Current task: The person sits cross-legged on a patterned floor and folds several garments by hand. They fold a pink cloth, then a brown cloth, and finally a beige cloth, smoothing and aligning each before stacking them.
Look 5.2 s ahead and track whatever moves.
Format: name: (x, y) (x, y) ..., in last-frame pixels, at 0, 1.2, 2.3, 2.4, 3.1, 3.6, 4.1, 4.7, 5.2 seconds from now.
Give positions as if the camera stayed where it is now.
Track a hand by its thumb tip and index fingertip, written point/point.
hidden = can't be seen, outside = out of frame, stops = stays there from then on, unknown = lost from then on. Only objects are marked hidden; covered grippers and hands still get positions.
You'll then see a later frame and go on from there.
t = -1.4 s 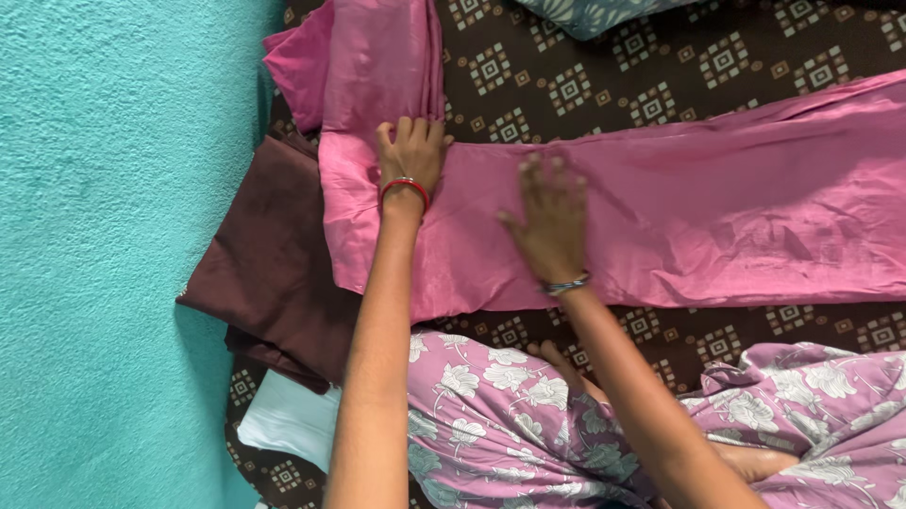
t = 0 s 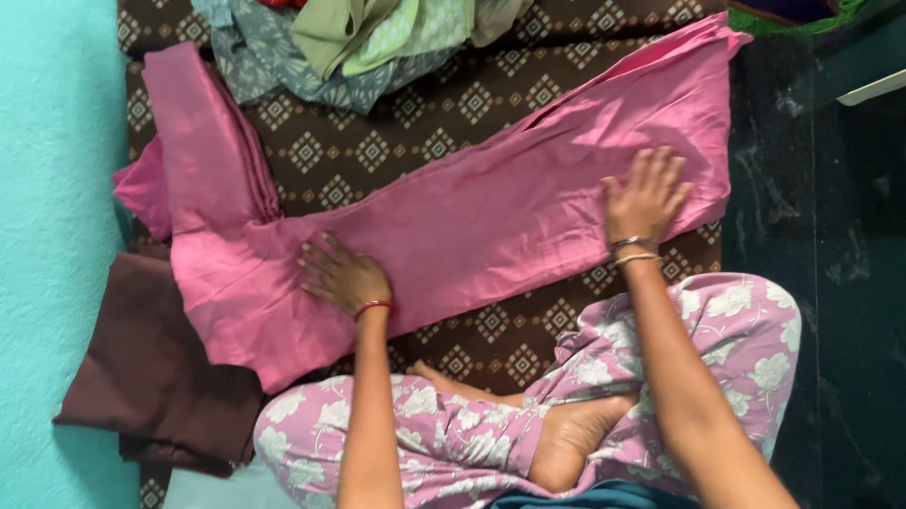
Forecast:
long pink satin tunic: (464, 233) (464, 233) (464, 233) (464, 233) (464, 233) (467, 214) (476, 207) (490, 204) (499, 202)
left hand: (360, 250)/(325, 230) (458, 196)/(426, 159) (452, 255)/(434, 223) (458, 259)/(436, 227) (334, 263)/(303, 254) (206, 237)/(181, 238) (235, 192)/(159, 168) (358, 290)/(372, 275) (317, 310)/(329, 289)
right hand: (606, 179)/(644, 146) (496, 190)/(515, 144) (455, 258)/(463, 214) (452, 263)/(456, 223) (514, 238)/(519, 196) (373, 300)/(360, 267) (371, 299)/(358, 266) (432, 234)/(425, 220) (467, 230)/(480, 205)

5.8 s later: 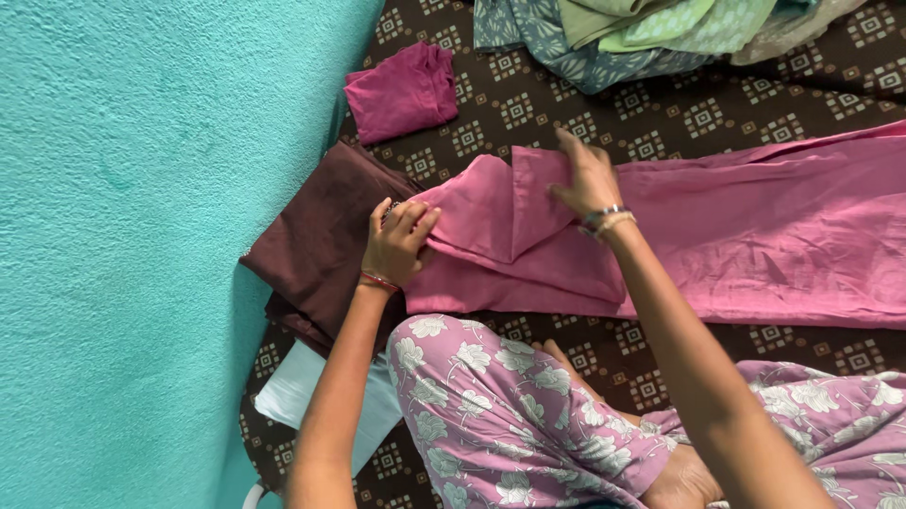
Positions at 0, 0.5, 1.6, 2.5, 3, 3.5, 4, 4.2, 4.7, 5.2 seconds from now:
left hand: (430, 240)/(435, 208) (400, 225)/(400, 223) (537, 264)/(512, 209) (543, 277)/(501, 206) (545, 281)/(498, 206) (628, 289)/(641, 252) (605, 305)/(610, 252) (605, 305)/(621, 263) (612, 315)/(624, 286) (610, 294)/(637, 279)
right hand: (551, 188)/(560, 131) (603, 280)/(601, 273) (577, 314)/(588, 311) (599, 290)/(629, 241) (611, 290)/(652, 247) (623, 286)/(649, 250) (626, 269)/(644, 254) (631, 260)/(637, 253) (642, 257)/(646, 252) (640, 255)/(643, 248)

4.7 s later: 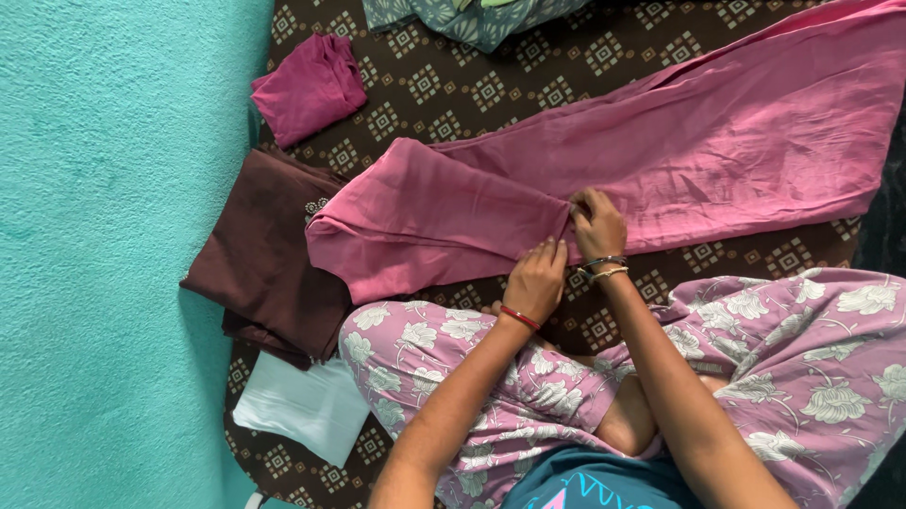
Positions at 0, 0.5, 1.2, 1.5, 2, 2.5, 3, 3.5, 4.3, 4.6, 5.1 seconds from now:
left hand: (559, 267)/(561, 236) (553, 247)/(571, 227) (541, 256)/(552, 221) (539, 258)/(551, 209) (527, 254)/(514, 196) (524, 253)/(497, 198) (536, 243)/(496, 202) (533, 253)/(498, 203) stops
right hand: (574, 205)/(577, 199) (572, 203)/(574, 196) (562, 197)/(563, 195) (566, 194)/(568, 190) (562, 208)/(561, 198) (548, 224)/(554, 215) (547, 238)/(543, 225) (539, 215)/(546, 201) (529, 206)/(534, 219) (544, 200)/(544, 206) (560, 197)/(558, 197)

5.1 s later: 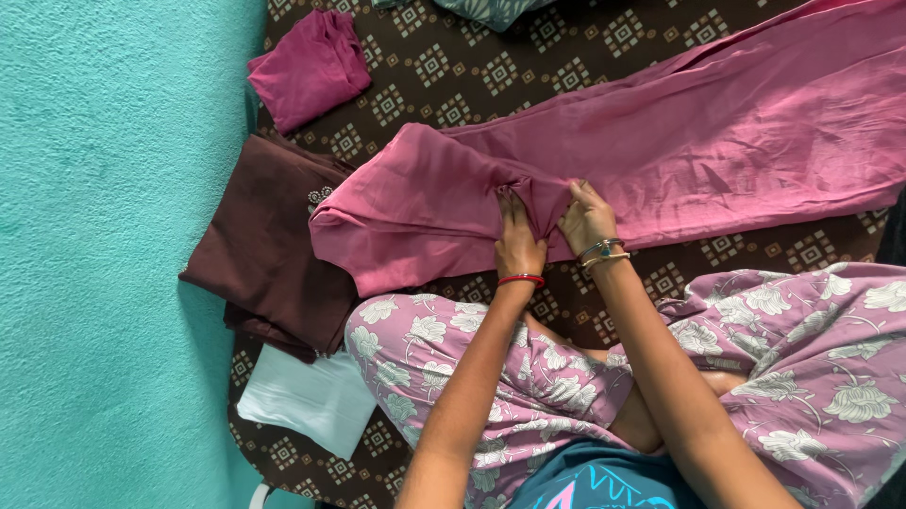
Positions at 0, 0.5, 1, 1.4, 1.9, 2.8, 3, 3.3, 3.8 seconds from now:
left hand: (542, 242)/(510, 188) (525, 206)/(517, 172) (549, 231)/(545, 179) (537, 225)/(545, 178) (535, 228)/(545, 178) (536, 234)/(545, 181) (548, 226)/(556, 182) (565, 215)/(565, 177) (537, 208)/(548, 168)

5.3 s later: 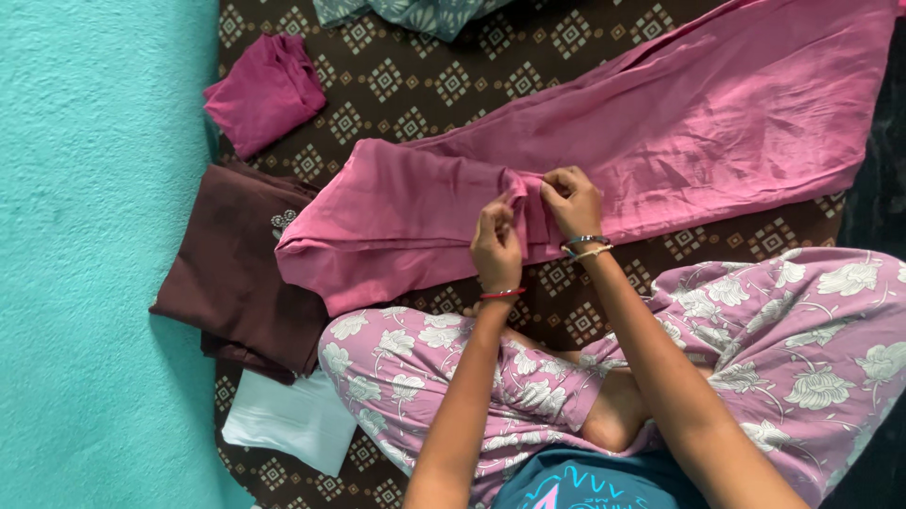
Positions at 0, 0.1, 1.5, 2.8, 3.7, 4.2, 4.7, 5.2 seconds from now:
long pink satin tunic: (592, 158) (592, 157) (565, 185) (571, 176) (575, 174) (572, 172) (574, 168) (586, 152)
left hand: (506, 222)/(511, 209) (501, 236)/(512, 226) (486, 260)/(466, 249) (485, 252)/(478, 253) (489, 251)/(481, 244) (486, 250)/(480, 241) (492, 262)/(501, 236) (431, 202)/(406, 150)
right hand: (543, 182)/(546, 176) (541, 184)/(543, 181) (491, 241)/(488, 232) (487, 253)/(487, 230) (497, 245)/(495, 233) (494, 248)/(494, 235) (520, 238)/(517, 221) (560, 186)/(560, 167)

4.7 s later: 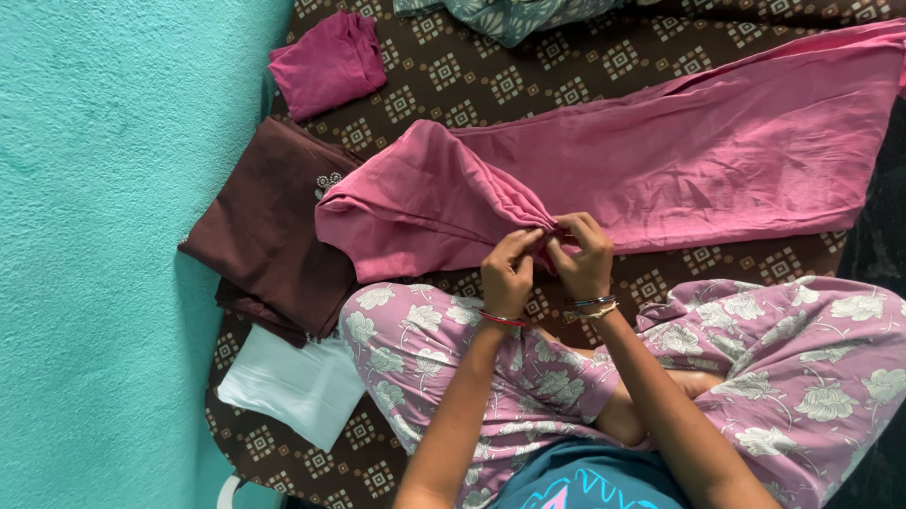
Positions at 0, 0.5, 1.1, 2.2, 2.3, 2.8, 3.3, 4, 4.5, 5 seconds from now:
long pink satin tunic: (614, 175) (618, 171) (608, 165) (612, 174) (612, 175) (613, 176) (607, 171) (605, 170) (609, 173) (518, 192)
left hand: (525, 252)/(539, 227) (467, 196)/(456, 142) (470, 229)/(451, 167) (479, 243)/(456, 169) (479, 243)/(455, 168) (469, 240)/(457, 166) (479, 240)/(455, 165) (364, 225)/(320, 226) (318, 210)/(307, 215) (159, 251)/(131, 248)
right hand: (552, 235)/(553, 219) (587, 200)/(589, 183) (583, 195)/(607, 163) (570, 192)/(592, 156) (572, 192)/(595, 154) (458, 233)/(468, 190) (549, 217)/(563, 177) (556, 207)/(570, 172) (556, 211)/(574, 175) (454, 241)/(464, 199)

